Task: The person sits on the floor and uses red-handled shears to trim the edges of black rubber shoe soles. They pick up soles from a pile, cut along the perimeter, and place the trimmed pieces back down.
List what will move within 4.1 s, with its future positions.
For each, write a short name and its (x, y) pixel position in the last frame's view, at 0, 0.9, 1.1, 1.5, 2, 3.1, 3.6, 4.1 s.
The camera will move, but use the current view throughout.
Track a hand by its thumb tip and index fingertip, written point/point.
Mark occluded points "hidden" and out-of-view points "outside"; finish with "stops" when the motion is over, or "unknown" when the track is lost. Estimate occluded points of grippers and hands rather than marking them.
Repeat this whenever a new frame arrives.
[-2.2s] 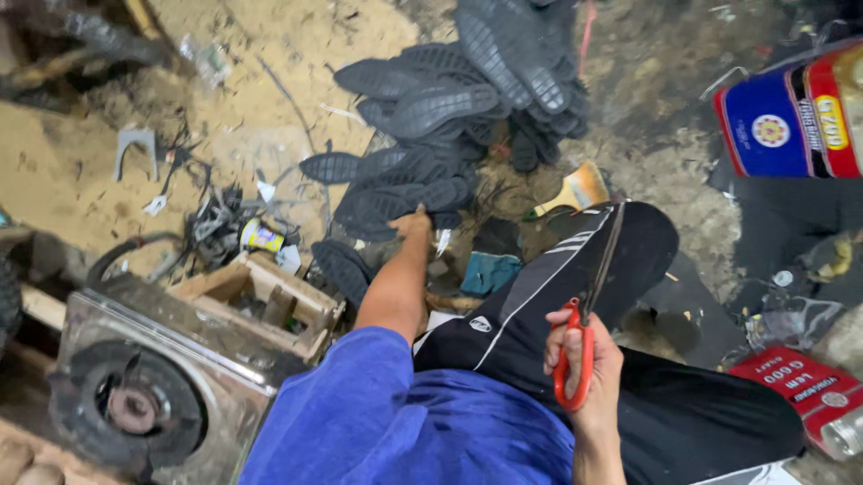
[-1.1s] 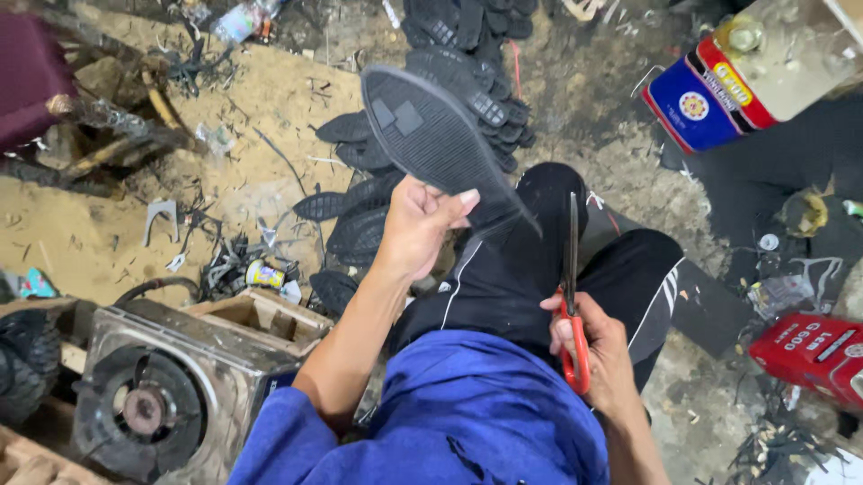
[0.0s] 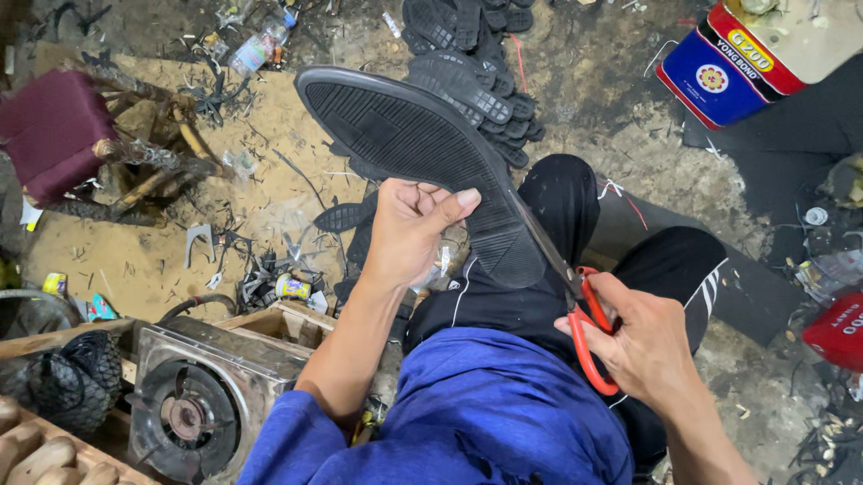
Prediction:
red-handled shears: (570, 287) (566, 273) (563, 271) (562, 262) (577, 276) (546, 272) (550, 271) (545, 263)
black rubber shoe sole: (434, 159) (459, 190) (458, 190) (469, 201) (463, 196) (452, 211) (456, 216) (470, 234)
left hand: (469, 199)/(468, 188) (490, 226)/(489, 221) (481, 225)/(482, 216) (490, 236)/(490, 238) (457, 207)/(455, 182) (455, 221)/(454, 187) (455, 219)/(458, 175) (472, 228)/(474, 177)
right hand: (558, 325)/(583, 284) (562, 306)/(581, 272) (560, 306)/(582, 273) (556, 299)/(581, 264) (543, 328)/(550, 307) (520, 323)/(563, 281) (520, 322)/(566, 279) (513, 316)/(560, 261)

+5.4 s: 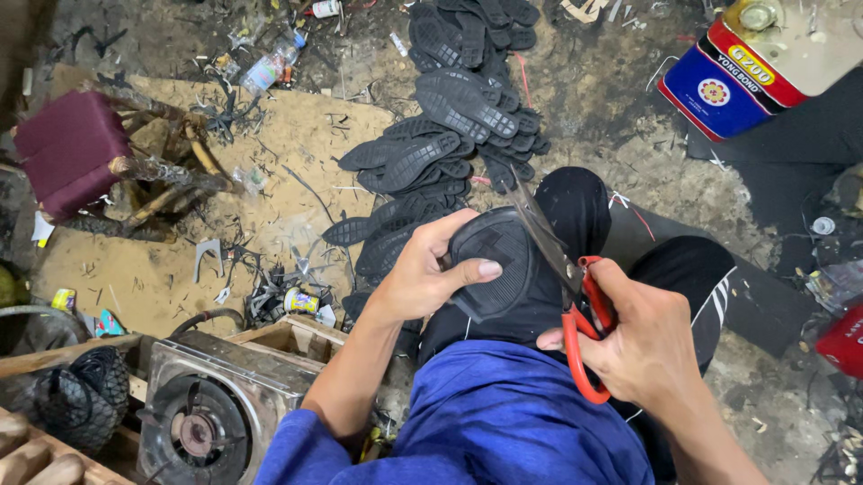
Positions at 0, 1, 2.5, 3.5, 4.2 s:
red-handled shears: (569, 278) (616, 330) (570, 293) (557, 302) (557, 291)
black rubber shoe sole: (491, 261) (493, 256) (462, 190) (453, 193) (454, 179)
left hand: (496, 268)/(502, 238) (482, 269)/(503, 240) (490, 228)/(470, 183) (465, 219)/(453, 179) (483, 229)/(468, 173)
right hand: (531, 339)/(584, 277) (610, 392)/(646, 332) (544, 337)/(584, 296) (534, 346)/(570, 316) (544, 343)/(557, 309)

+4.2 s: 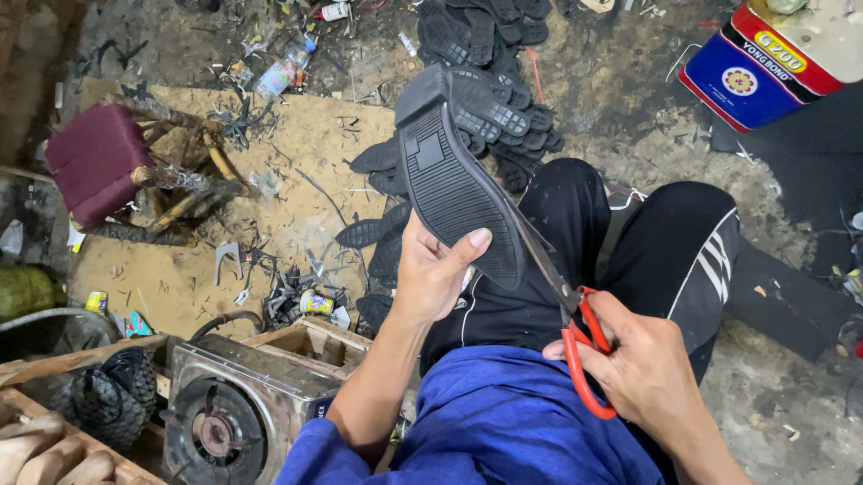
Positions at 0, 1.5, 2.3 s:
black rubber shoe sole: (456, 186) (469, 206) (474, 249)
left hand: (486, 237)/(471, 180) (488, 258)/(476, 183) (478, 250)/(461, 182)
right hand: (552, 353)/(566, 318) (550, 340)/(580, 333) (549, 345)/(577, 340)

